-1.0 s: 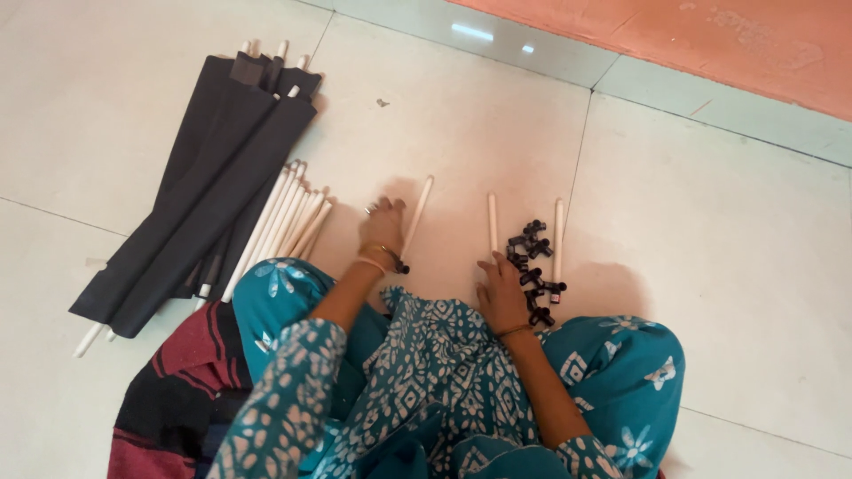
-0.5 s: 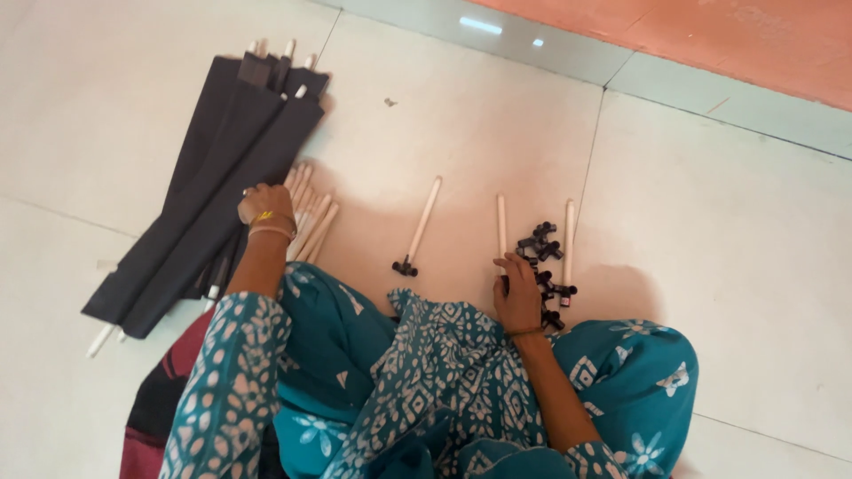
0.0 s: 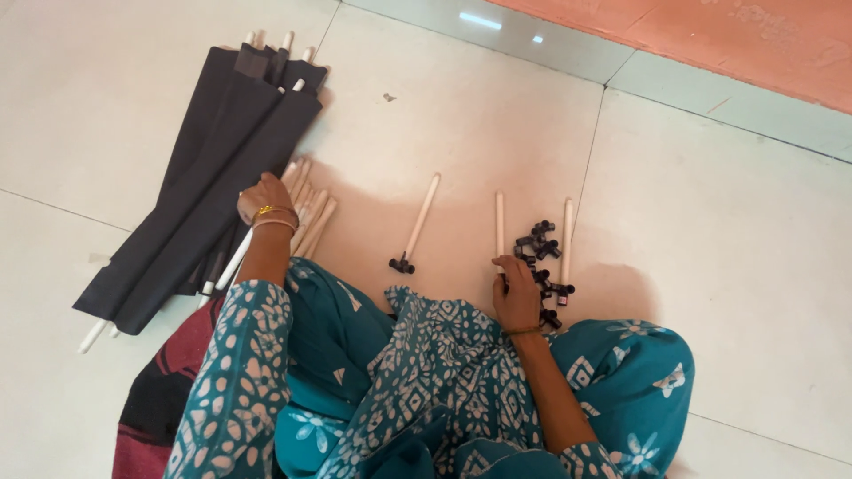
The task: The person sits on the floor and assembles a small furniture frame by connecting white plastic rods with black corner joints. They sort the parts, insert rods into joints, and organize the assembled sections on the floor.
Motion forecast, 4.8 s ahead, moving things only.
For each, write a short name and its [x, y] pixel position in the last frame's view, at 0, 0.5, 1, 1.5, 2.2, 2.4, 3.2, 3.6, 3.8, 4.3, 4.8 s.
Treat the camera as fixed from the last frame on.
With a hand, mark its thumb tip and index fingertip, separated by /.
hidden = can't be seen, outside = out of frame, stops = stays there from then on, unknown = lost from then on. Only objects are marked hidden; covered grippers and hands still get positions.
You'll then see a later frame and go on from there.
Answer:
long white plastic rod: [254, 229] [420, 185] [454, 233] [500, 229] [560, 227] [556, 225] [567, 239] [581, 257] [573, 253] [533, 261] [517, 289]
short white rod with black corner joint: [419, 222] [419, 222] [423, 222] [427, 221] [454, 232] [455, 239] [465, 244] [467, 250] [442, 250] [421, 258] [416, 269]
left hand: [278, 192]/[268, 190] [424, 199]/[419, 178] [456, 234]/[452, 218] [419, 275]/[416, 236] [423, 195]/[429, 188] [435, 203]/[441, 198] [449, 227]/[445, 215] [452, 220]/[454, 203] [433, 193]/[449, 189] [420, 182]/[452, 190] [451, 204]/[454, 207]
right hand: [500, 276]/[496, 260] [498, 270]/[499, 260] [476, 285]/[476, 281] [502, 266]/[496, 265] [537, 255]/[529, 253] [529, 257]/[526, 255] [525, 260]/[527, 254] [529, 244]/[526, 236] [515, 228]/[512, 215] [482, 228]/[479, 213] [464, 242]/[463, 223]

